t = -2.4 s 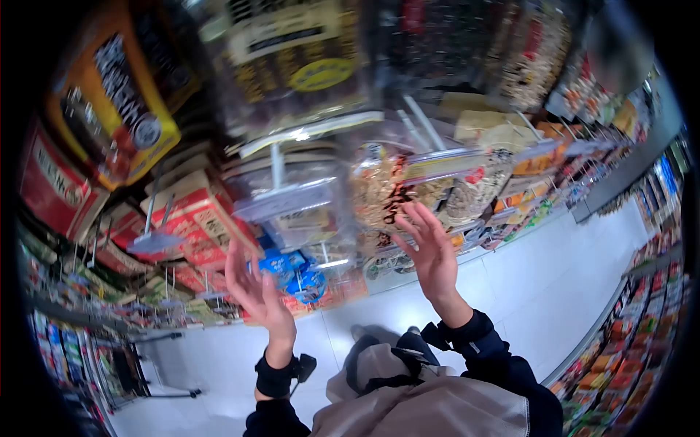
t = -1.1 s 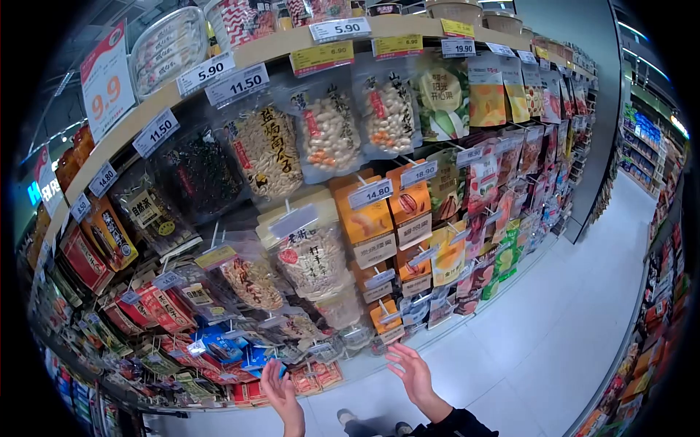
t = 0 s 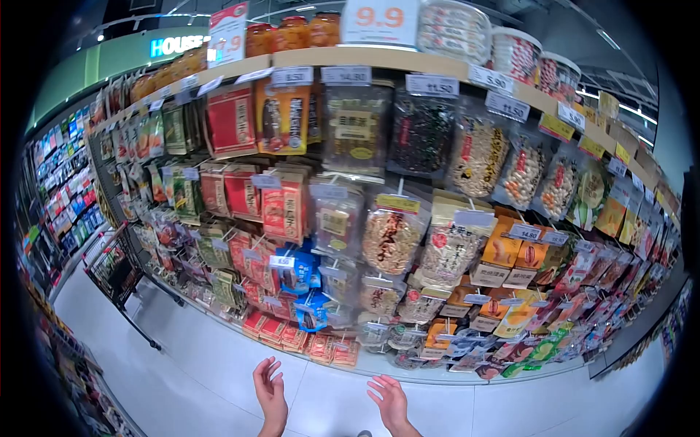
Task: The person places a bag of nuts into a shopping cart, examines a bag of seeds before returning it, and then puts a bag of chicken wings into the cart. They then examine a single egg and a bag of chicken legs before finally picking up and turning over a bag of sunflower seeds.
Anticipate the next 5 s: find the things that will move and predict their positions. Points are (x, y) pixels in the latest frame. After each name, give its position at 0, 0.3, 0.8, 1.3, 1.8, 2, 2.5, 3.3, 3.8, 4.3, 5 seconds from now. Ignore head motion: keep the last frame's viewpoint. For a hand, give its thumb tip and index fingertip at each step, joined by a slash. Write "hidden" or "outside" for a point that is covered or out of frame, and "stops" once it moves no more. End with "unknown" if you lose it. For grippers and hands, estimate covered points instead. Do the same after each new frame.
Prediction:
left hand: (280, 377)/(267, 361) (208, 393)/(197, 377) (147, 414)/(137, 400) (136, 381)/(128, 369) (144, 309)/(142, 300) (149, 292)/(149, 285) (161, 231)/(164, 225) (175, 141)/(181, 129) (183, 140)/(191, 129) stops
right hand: (389, 384)/(383, 378) (343, 400)/(333, 390) (250, 415)/(250, 405) (229, 379)/(228, 371) (212, 311)/(213, 305) (213, 298)/(214, 294) (190, 213)/(195, 211) (199, 118)/(210, 118) (198, 117)/(205, 115) (217, 106)/(220, 110) (220, 102)/(225, 103)

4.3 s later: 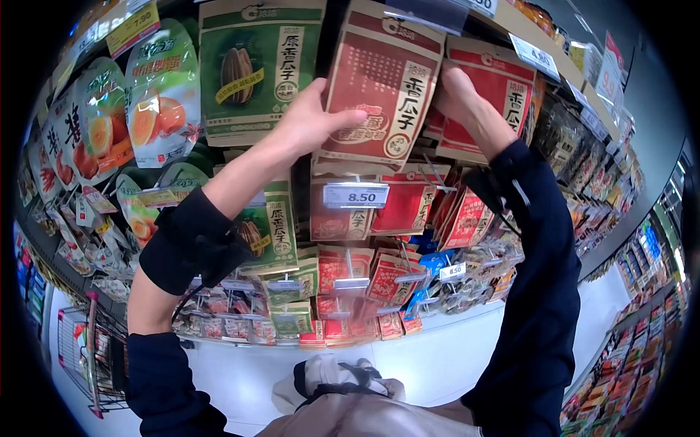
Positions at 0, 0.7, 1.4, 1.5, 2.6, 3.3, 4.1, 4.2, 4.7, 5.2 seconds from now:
reddish-brown bag of sunflower seeds: (382, 87) (380, 88) (381, 90) (382, 88) (383, 90) (384, 93) (384, 147) stops
left hand: (367, 114)/(345, 93) (367, 113)/(344, 91) (365, 113)/(347, 93) (364, 114)/(346, 93) (367, 113)/(344, 98) (361, 117)/(334, 102) (341, 150)/(312, 114) (324, 220)/(296, 181) (317, 392)/(293, 379) (273, 419)/(250, 408)
right hand: (430, 56)/(410, 59) (419, 46)/(408, 49) (414, 33)/(398, 38) (412, 35)/(397, 40) (438, 45)/(417, 50) (506, 137)/(468, 123) (522, 220)/(503, 211) (516, 239)/(496, 230) (452, 324)/(436, 323) (405, 359)/(391, 358)

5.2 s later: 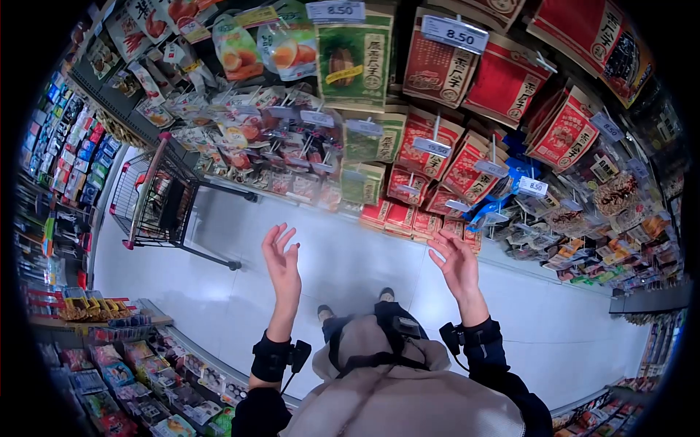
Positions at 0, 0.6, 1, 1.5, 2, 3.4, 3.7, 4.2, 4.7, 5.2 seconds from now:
white and red bag of chicken wings: hidden hidden (227, 120) (227, 120) (227, 120) (222, 118) (226, 119) (199, 126) (173, 148) (125, 164)
left hand: (294, 245)/(276, 226) (204, 280)/(195, 266) (186, 281)/(184, 270) (176, 233)/(175, 224) (185, 198)/(183, 190) (227, 123)/(230, 122) (230, 128)/(233, 127) (204, 136)/(208, 137) (179, 159)/(179, 162) (128, 163)/(138, 158)
right hand: (457, 240)/(443, 232) (312, 269)/(302, 264) (283, 276)/(277, 271) (264, 211)/(258, 208) (250, 172)/(245, 172) (236, 172)/(237, 173) (237, 175)/(237, 174) (235, 178)/(236, 178) (220, 179)/(223, 181) (151, 194)/(167, 180)

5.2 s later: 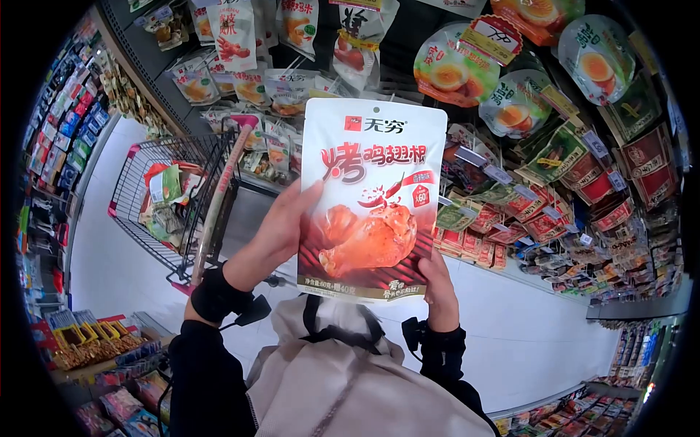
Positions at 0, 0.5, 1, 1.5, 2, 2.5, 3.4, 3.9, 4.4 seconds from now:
white and red bag of chicken wings: (370, 199) (357, 319) (274, 372) (153, 373) (92, 351) (99, 278) (98, 226) (92, 190) (85, 180)
left hand: (320, 184)/(335, 176) (317, 330)/(316, 304) (257, 389)/(240, 361) (155, 394)/(146, 372) (115, 369)/(108, 356) (106, 330)/(92, 306) (88, 237)/(95, 231) (85, 202)/(94, 193) (81, 193)/(89, 183)
right hand: (417, 259)/(407, 230) (386, 361)/(388, 329) (328, 399)/(322, 371) (203, 396)/(196, 373) (127, 383)/(111, 346) (105, 286)/(106, 277) (114, 217)/(114, 218) (96, 186)/(106, 176) (88, 230)/(81, 210)

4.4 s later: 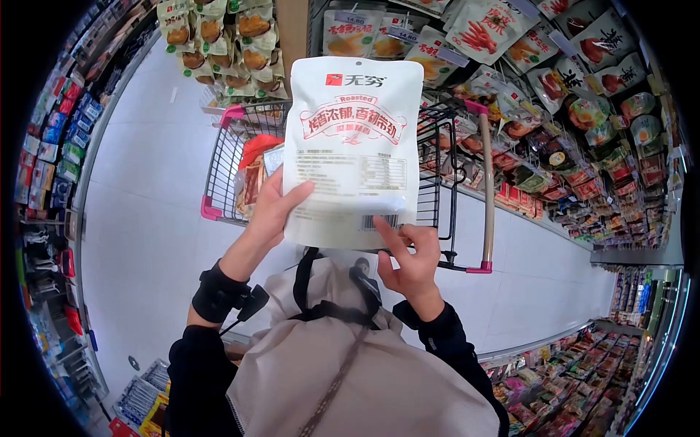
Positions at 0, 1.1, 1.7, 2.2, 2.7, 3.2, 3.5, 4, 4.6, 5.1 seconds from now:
white and red bag of chicken wings: (352, 153) (336, 143) (250, 162) (256, 134) (260, 154) (259, 162) (259, 173) stops
left hand: (312, 184)/(313, 160) (299, 170)/(296, 151) (215, 176)/(227, 159) (236, 154)/(242, 139) (255, 171)/(257, 166) (263, 180)/(256, 170) (238, 185)/(231, 173) (251, 231)/(247, 224) (246, 232)/(242, 228) (240, 229)/(237, 225)
right hand: (384, 254)/(378, 221) (422, 229)/(426, 204) (411, 235)/(408, 224) (407, 239)/(404, 227) (394, 235)/(391, 224) (395, 236)/(395, 220) (381, 247)/(383, 229) (387, 257)/(392, 254) (385, 256)/(391, 253) (380, 255)/(387, 253)

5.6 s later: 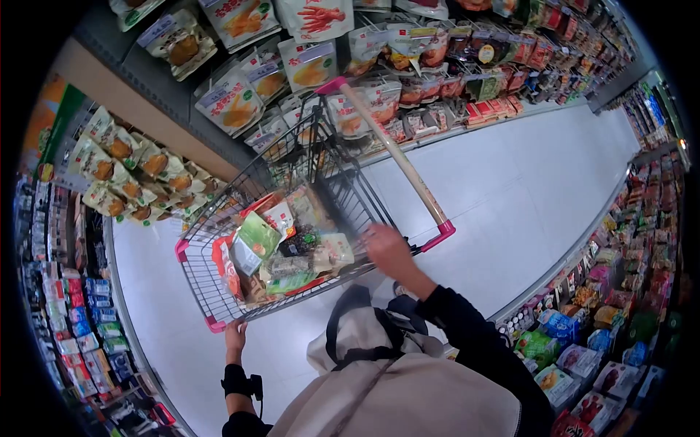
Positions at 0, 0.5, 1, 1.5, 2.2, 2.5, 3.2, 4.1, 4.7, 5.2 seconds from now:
wire shopping cart with pink corners: (301, 224) (299, 229) (298, 231) (303, 239) (287, 245) (288, 240) (282, 246) (269, 244) (251, 247) (251, 247)
left hand: (247, 324)/(242, 321) (322, 295)/(317, 291) (294, 310)/(292, 303) (302, 309)/(301, 302) (288, 315)/(295, 311) (268, 319)/(273, 312) (232, 319)/(235, 315) (229, 302)/(232, 299) (159, 345)/(157, 338) (132, 366)/(131, 362)
right hand: (369, 245)/(365, 236) (428, 201)/(424, 184) (441, 195)/(435, 179) (458, 198)/(454, 183) (463, 210)/(458, 191) (391, 271)/(380, 262) (351, 292)/(340, 288) (340, 281)/(337, 277) (215, 323)/(213, 310) (162, 306)/(166, 292)

